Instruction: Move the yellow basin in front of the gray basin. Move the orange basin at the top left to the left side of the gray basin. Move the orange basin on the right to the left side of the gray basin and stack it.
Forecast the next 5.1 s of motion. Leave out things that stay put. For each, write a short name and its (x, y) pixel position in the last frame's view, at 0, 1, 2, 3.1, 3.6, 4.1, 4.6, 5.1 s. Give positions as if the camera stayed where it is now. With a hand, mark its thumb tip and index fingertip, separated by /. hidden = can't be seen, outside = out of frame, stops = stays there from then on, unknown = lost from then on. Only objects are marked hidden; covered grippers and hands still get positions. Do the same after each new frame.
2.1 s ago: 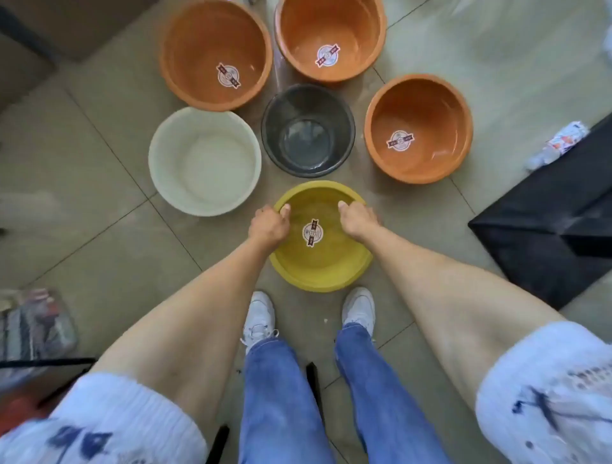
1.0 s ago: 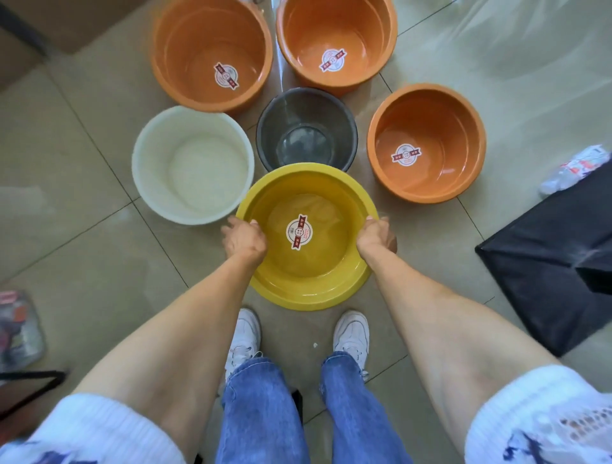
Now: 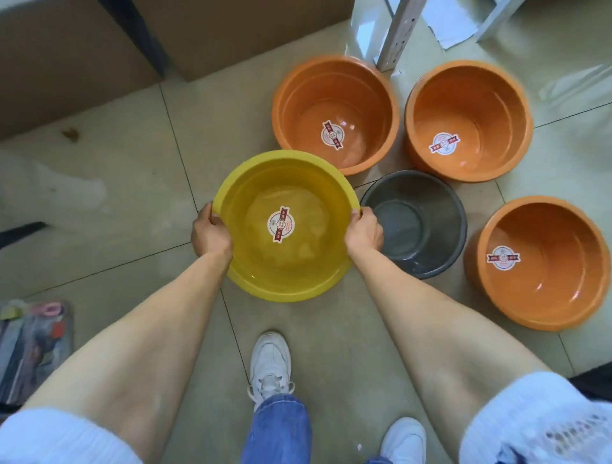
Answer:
orange plastic basin: (336, 115) (334, 116) (313, 101) (282, 240) (320, 195) stops
orange plastic basin: (541, 263) (541, 263) (541, 263) (541, 263) (541, 263) (541, 263) (540, 262) (568, 262)
left hand: (207, 219)/(223, 207) (279, 120)/(282, 132) (238, 122)/(250, 124) (214, 257)/(213, 253) (369, 206)/(376, 207) (514, 224)/(489, 219) (525, 216)/(509, 209) (535, 205)/(518, 205)
right hand: (360, 209)/(361, 212) (394, 130)/(393, 141) (389, 100)/(373, 116) (350, 241)/(344, 247) (420, 221)/(409, 226) (559, 283)/(528, 287) (592, 312)/(568, 320) outside/(602, 317)

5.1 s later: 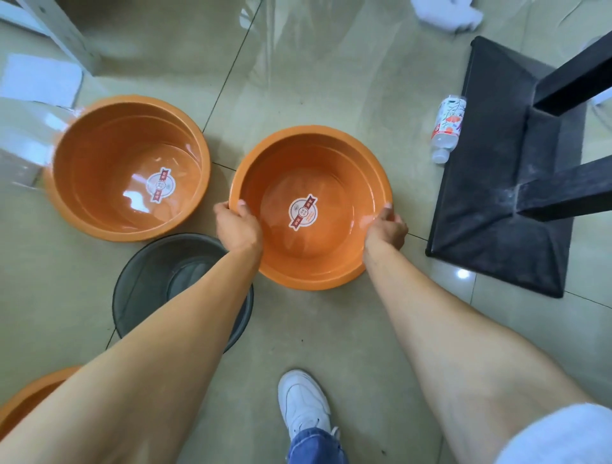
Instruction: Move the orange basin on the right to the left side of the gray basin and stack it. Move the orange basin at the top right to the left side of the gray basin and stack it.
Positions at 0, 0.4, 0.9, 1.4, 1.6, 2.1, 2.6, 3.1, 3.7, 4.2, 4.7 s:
orange plastic basin: (311, 208) (237, 224) (94, 360) (106, 426) (126, 414) (165, 417) (165, 417) (165, 417) (165, 417) (165, 417) hidden
orange plastic basin: (129, 167) (129, 167) (129, 167) (129, 167) (129, 167) (129, 167) (129, 167) (133, 167) (84, 177) outside outside
left hand: (234, 200)/(231, 205) (108, 258)/(128, 269) outside outside outside outside (56, 257)/(82, 261) (63, 199)/(69, 202) (4, 235)/(16, 233) outside outside
right hand: (390, 204)/(378, 214) (321, 190)/(313, 204) (126, 315)/(145, 317) (82, 397)/(102, 390) (99, 393)/(118, 382) (113, 362)/(132, 349) (171, 181)/(183, 195) (199, 146)/(203, 154) (167, 143)/(164, 155) (66, 248)/(90, 250) (63, 422)/(87, 425)

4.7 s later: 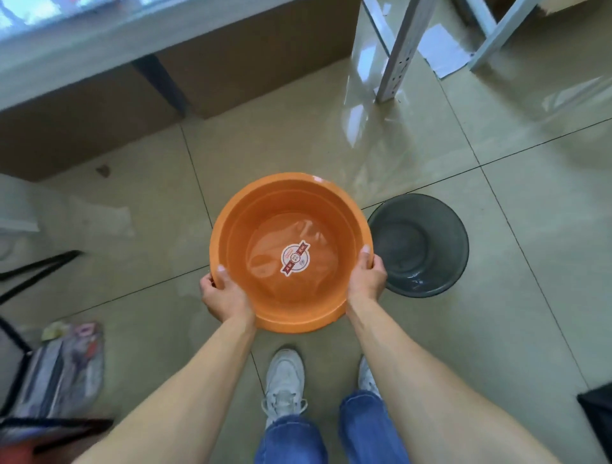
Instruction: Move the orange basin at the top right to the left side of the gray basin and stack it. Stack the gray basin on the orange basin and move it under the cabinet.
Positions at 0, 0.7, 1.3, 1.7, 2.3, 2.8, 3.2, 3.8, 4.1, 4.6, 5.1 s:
orange plastic basin: (291, 253) (296, 262) (296, 258) (296, 258) (296, 258) (296, 258) (296, 258) (287, 262) (225, 257) (124, 232) (119, 234)
translucent gray basin: (418, 245) (418, 245) (418, 245) (416, 246) (389, 222) (291, 264) (291, 263) (287, 262) (223, 256) (124, 232) (120, 234)
left hand: (216, 268)/(222, 274) (244, 275)/(234, 276) (405, 223)/(390, 211) (378, 225)/(366, 229) (324, 208)/(327, 216) (230, 270)/(235, 273) (242, 277)/(219, 270) (242, 284)/(230, 289) (180, 284)/(170, 290) (87, 266)/(73, 271) (89, 264)/(73, 267)
right hand: (369, 245)/(356, 256) (364, 260)/(374, 259) (472, 246)/(457, 258) (460, 253)/(454, 261) (468, 222)/(446, 236) (352, 243)/(350, 250) (345, 247)/(362, 243) (328, 253)/(342, 257) (267, 241)/(283, 246) (169, 212)/(187, 216) (164, 217)/(183, 219)

